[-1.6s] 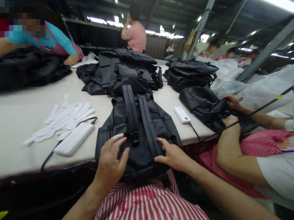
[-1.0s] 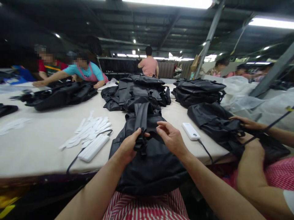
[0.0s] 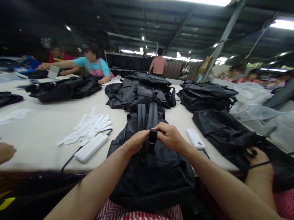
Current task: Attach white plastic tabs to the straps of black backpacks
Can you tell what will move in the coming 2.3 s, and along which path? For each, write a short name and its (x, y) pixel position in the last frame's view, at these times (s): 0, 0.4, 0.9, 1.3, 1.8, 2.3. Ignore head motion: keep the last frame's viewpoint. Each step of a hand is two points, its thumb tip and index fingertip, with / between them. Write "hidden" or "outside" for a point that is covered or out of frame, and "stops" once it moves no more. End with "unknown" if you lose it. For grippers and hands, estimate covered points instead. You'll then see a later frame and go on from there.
left hand: (154, 130)/(157, 133) (162, 136)/(163, 138) (168, 138)/(170, 136) (177, 142)/(179, 144) (176, 146)/(177, 149) (175, 146)/(176, 150)
right hand: (157, 133)/(152, 134) (158, 123)/(153, 122) (161, 128)/(156, 125) (169, 136)/(166, 138) (180, 136)/(177, 137) (181, 156)/(185, 160)

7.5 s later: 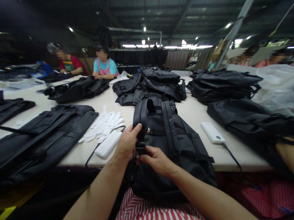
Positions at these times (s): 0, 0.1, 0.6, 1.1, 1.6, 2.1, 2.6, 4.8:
left hand: (142, 124)/(144, 125) (139, 118)/(142, 121) (134, 140)/(137, 139) (148, 155)/(149, 157) (160, 173)/(159, 167) (156, 158)/(161, 160) (156, 156)/(161, 156) unknown
right hand: (140, 160)/(136, 156) (140, 156)/(138, 158) (147, 135)/(144, 133) (154, 141)/(150, 137) (158, 151)/(157, 148) (156, 152)/(156, 149) (157, 150)/(156, 145) (108, 122)/(112, 121)

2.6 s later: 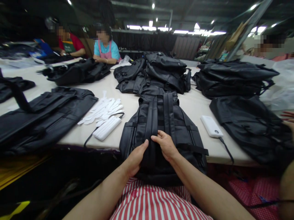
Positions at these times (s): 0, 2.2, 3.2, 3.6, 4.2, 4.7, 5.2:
white serrated plastic tab: hidden (109, 111) (169, 142) (175, 145) (172, 141) (163, 151) (151, 150)
right hand: (152, 138)/(152, 133) (107, 108)/(111, 108) (182, 151)/(181, 153) (188, 151)/(188, 153) (173, 141)/(173, 143) (159, 147)/(153, 145) (146, 143)/(141, 145)

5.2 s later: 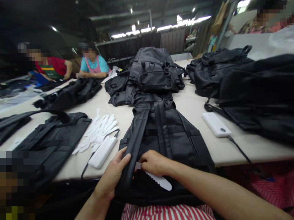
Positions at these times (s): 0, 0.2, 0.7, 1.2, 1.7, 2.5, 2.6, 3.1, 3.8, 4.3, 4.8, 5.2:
white serrated plastic tab: (151, 175) (138, 170) (138, 160) (136, 161) (134, 153) (134, 154) (133, 155) (130, 154) (132, 156) (129, 158) stops
left hand: (131, 154)/(131, 148) (131, 153)/(126, 142) (128, 153)/(128, 153) (128, 154)/(129, 153) (126, 154)/(128, 151) (136, 159)/(139, 154) (136, 158)/(140, 154) (131, 158)/(132, 159) (132, 161)/(128, 157) (126, 158)/(122, 154) (125, 156)/(126, 158) (127, 153)/(128, 156)
right hand: (144, 166)/(138, 170) (128, 160)/(126, 163) (126, 155)/(128, 160) (131, 160)/(128, 161) (145, 159)/(137, 150) (136, 157)/(136, 155) (137, 155)/(137, 156) (134, 155)/(134, 156) (135, 153)/(136, 154) (133, 155)/(134, 156) stops

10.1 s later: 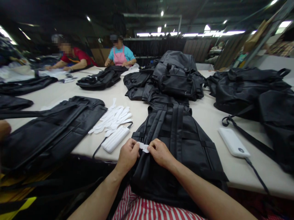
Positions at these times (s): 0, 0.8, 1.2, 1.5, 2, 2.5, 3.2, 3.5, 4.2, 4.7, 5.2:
black backpack: (175, 155) (175, 155) (175, 155) (175, 155) (175, 155) (175, 155) (175, 155) (175, 155) (175, 155) (175, 155) (169, 156)
white serrated plastic tab: hidden hidden hidden hidden hidden (115, 122) (121, 114) (130, 132) (181, 170) (214, 176) (220, 187)
left hand: (139, 142)/(138, 147) (141, 141)/(140, 145) (140, 140)/(139, 144) (139, 143)/(139, 147) (136, 146)/(138, 147) (135, 149)/(136, 149) (133, 145)/(133, 148) (129, 134)/(138, 137) (190, 163)/(187, 171) (197, 172)/(194, 178) (184, 160)/(176, 154)
right hand: (149, 146)/(151, 151) (147, 150)/(148, 145) (147, 152)/(150, 150) (149, 150)/(151, 134) (139, 131)/(138, 128) (120, 122)/(119, 124) (127, 109)/(128, 110) (146, 140)/(139, 137) (215, 201)/(207, 186) (218, 164)/(210, 168) (209, 176)/(208, 174)

